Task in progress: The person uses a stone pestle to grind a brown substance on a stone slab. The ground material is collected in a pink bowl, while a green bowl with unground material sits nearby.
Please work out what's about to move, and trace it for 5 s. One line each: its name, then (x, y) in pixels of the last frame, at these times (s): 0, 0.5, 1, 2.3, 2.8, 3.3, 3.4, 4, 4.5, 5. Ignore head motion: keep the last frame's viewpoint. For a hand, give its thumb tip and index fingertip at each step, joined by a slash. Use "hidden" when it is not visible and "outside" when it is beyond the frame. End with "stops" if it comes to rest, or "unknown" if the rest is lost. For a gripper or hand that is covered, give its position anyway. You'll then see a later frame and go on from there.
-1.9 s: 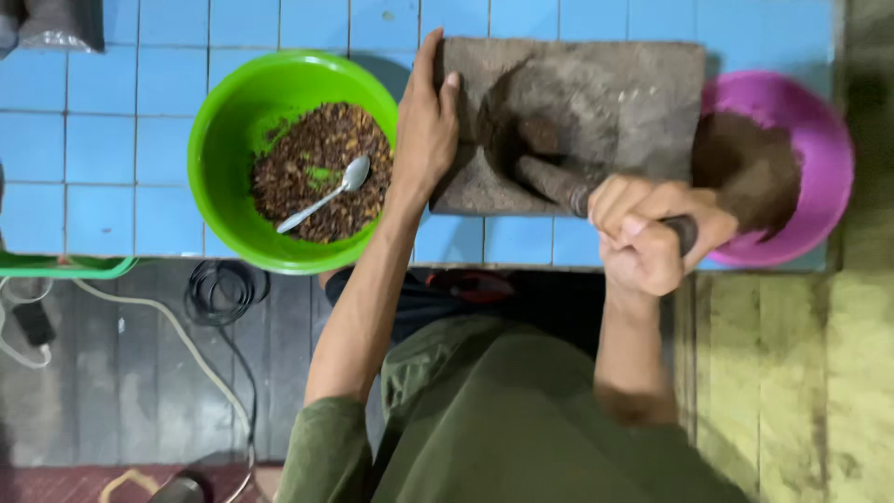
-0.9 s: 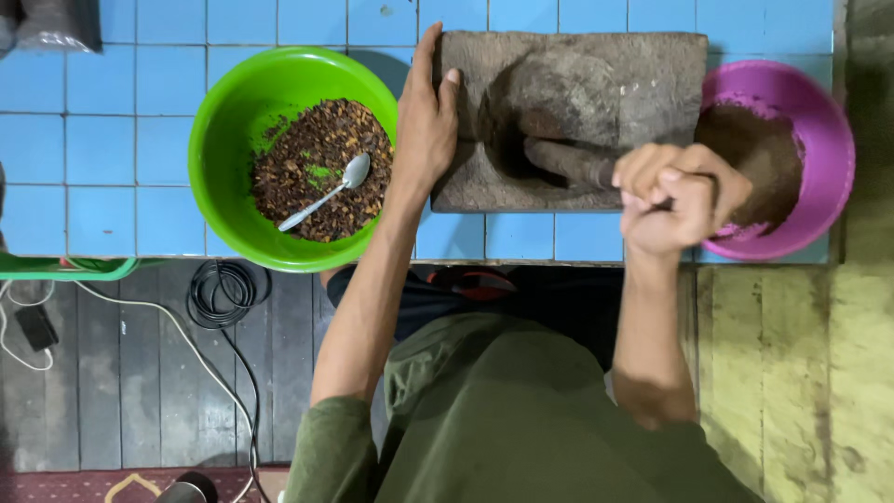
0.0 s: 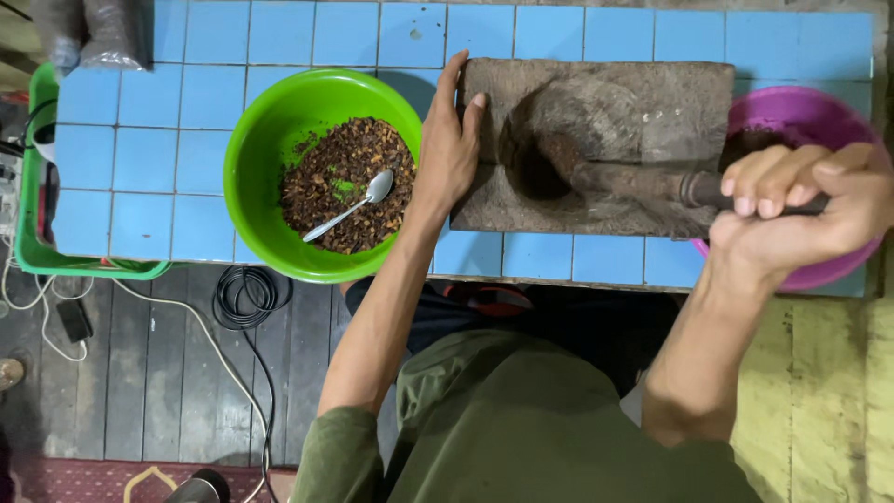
long dark pestle: (684, 189) (676, 168) (669, 192) (708, 188) (653, 207) (605, 216) (596, 230) (619, 215) (574, 180) (571, 162)
right hand: (831, 175)/(800, 206) (828, 141)/(791, 171) (790, 163)/(770, 197) outside/(842, 216) (803, 202)/(767, 238) (657, 245)/(653, 270) (647, 270)/(662, 293) (686, 237)/(686, 251) (617, 183)/(609, 197) (614, 136)/(604, 154)

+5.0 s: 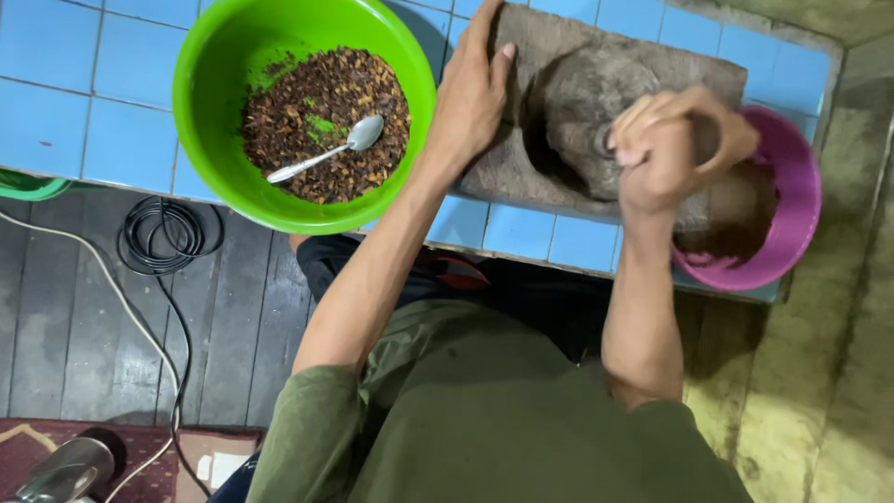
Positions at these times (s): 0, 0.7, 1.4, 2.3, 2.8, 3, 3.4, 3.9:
long dark pestle: (605, 140) (639, 181) (679, 185) (657, 157) (685, 153) (656, 155) (639, 198) (617, 209)
left hand: (506, 49)/outside (509, 53)/outside (506, 53)/outside (508, 52)/(503, 26) (503, 50)/outside (507, 50)/outside (508, 48)/outside (505, 54)/(503, 1)
right hand: (654, 120)/(644, 137) (733, 190)/(714, 218) (844, 198)/(777, 221) (790, 153)/(754, 178) (850, 165)/(801, 184) (782, 152)/(751, 174) (759, 232)/(699, 246) (671, 269)/(665, 281)

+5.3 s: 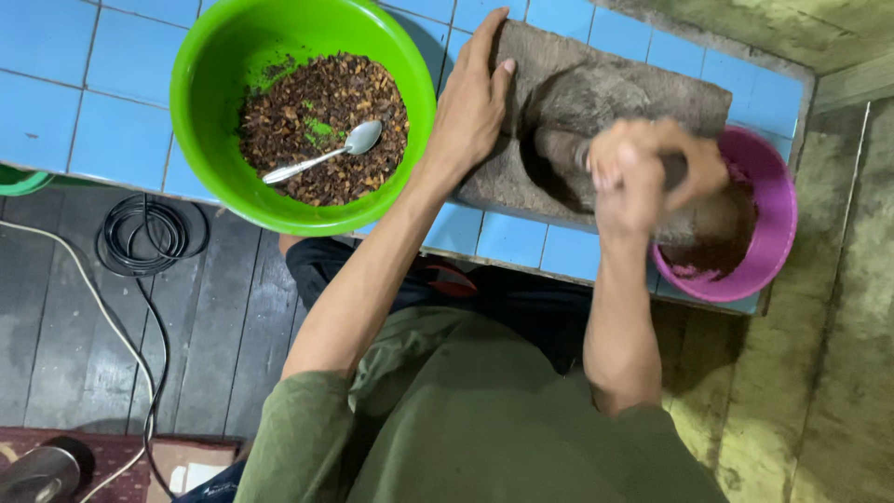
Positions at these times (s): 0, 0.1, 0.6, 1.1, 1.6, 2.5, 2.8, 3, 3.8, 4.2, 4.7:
long dark pestle: (585, 155) (596, 157) (678, 215) (678, 221) (659, 212) (672, 205) (677, 217) (699, 216) (638, 199) (641, 235) (638, 232)
left hand: (507, 65)/(504, 12) (506, 65)/(502, 12) (506, 65)/(505, 12) (511, 65)/(508, 12) (512, 64)/(509, 8) (514, 77)/(507, 17) (513, 80)/(503, 18) (514, 81)/(504, 18) (511, 82)/(484, 21) stops
right hand: (621, 148)/(621, 178) (645, 133)/(629, 155) (841, 230)/(778, 257) (802, 235)/(759, 265) (711, 220)/(693, 243) (745, 209)/(731, 225) (752, 224)/(736, 244) (802, 228)/(776, 248) (685, 206)/(676, 228) (665, 265)/(659, 288) (658, 277)/(654, 293)

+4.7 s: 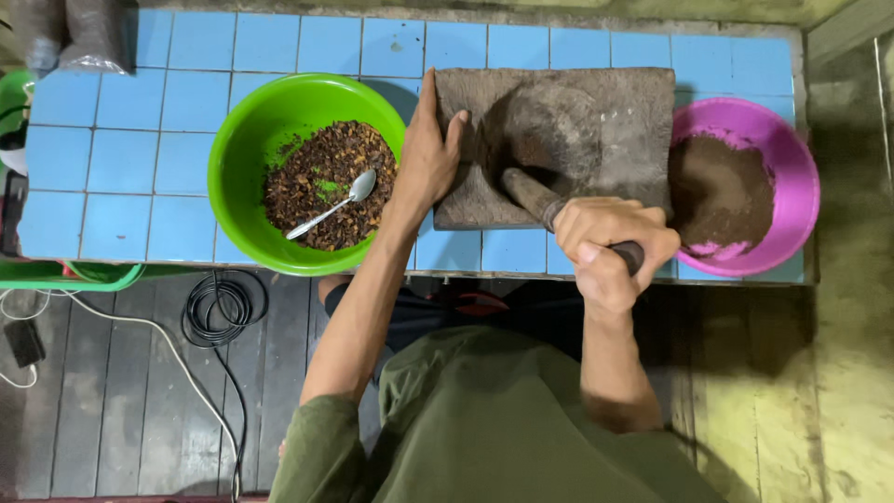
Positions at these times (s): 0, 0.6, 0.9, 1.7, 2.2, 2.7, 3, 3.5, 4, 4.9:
long dark pestle: (553, 211) (577, 201) (548, 181) (615, 193) (589, 191) (562, 193) (555, 209) (586, 205) (611, 197) (600, 178)
right hand: (575, 246)/(586, 263) (610, 218)/(607, 242) (564, 196)/(558, 215) (696, 178)/(683, 208) (646, 195)/(641, 216) (581, 211)/(582, 228) (568, 239)/(575, 259) (620, 211)/(618, 242) (672, 188)/(668, 224) (670, 166)/(656, 197)

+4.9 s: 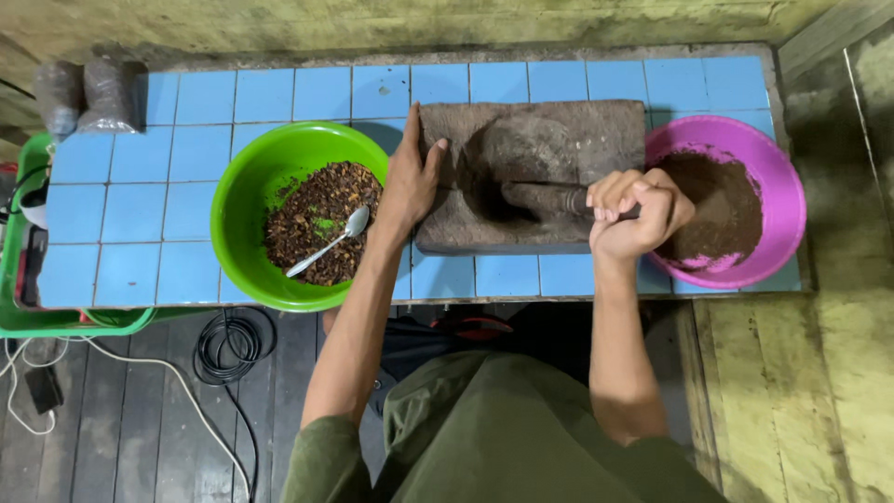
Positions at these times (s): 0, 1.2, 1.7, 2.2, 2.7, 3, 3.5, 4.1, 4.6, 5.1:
long dark pestle: (573, 200) (535, 200) (553, 218) (558, 225) (551, 230) (548, 215) (558, 211) (559, 205) (547, 195) (540, 228)
right hand: (637, 185)/(628, 215) (542, 187)/(551, 222) (570, 223)/(578, 257) (585, 247)/(589, 272) (583, 258)/(582, 279) (573, 229)/(570, 253) (600, 221)/(595, 243) (601, 209)/(598, 233) (583, 206)/(579, 223) (556, 253)/(564, 274)

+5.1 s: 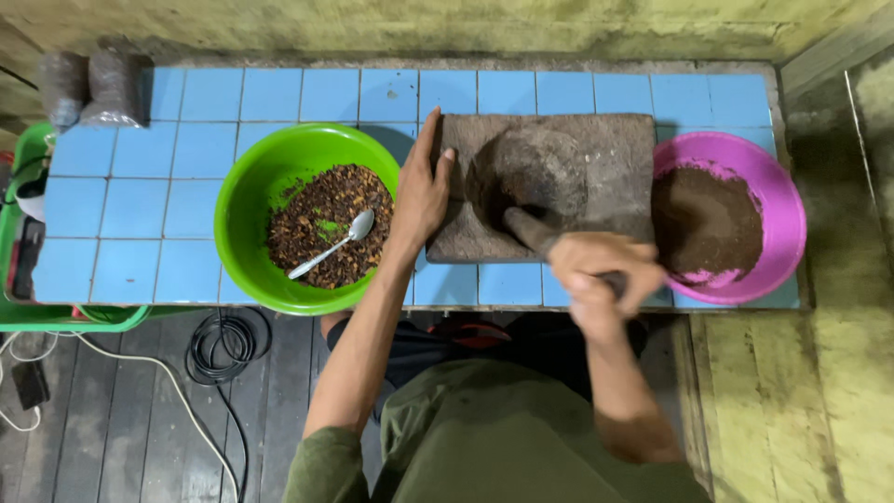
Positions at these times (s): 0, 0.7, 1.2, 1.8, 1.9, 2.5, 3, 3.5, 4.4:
long dark pestle: (552, 245) (540, 224) (540, 209) (595, 228) (572, 221) (552, 216) (548, 238) (600, 230) (561, 217)
right hand: (567, 270)/(574, 291) (551, 239)/(550, 253) (560, 214)/(561, 239) (677, 212)/(661, 238) (629, 216)/(622, 226) (589, 214)/(591, 235) (570, 243)/(572, 272) (658, 229)/(655, 250) (605, 221)/(598, 233)

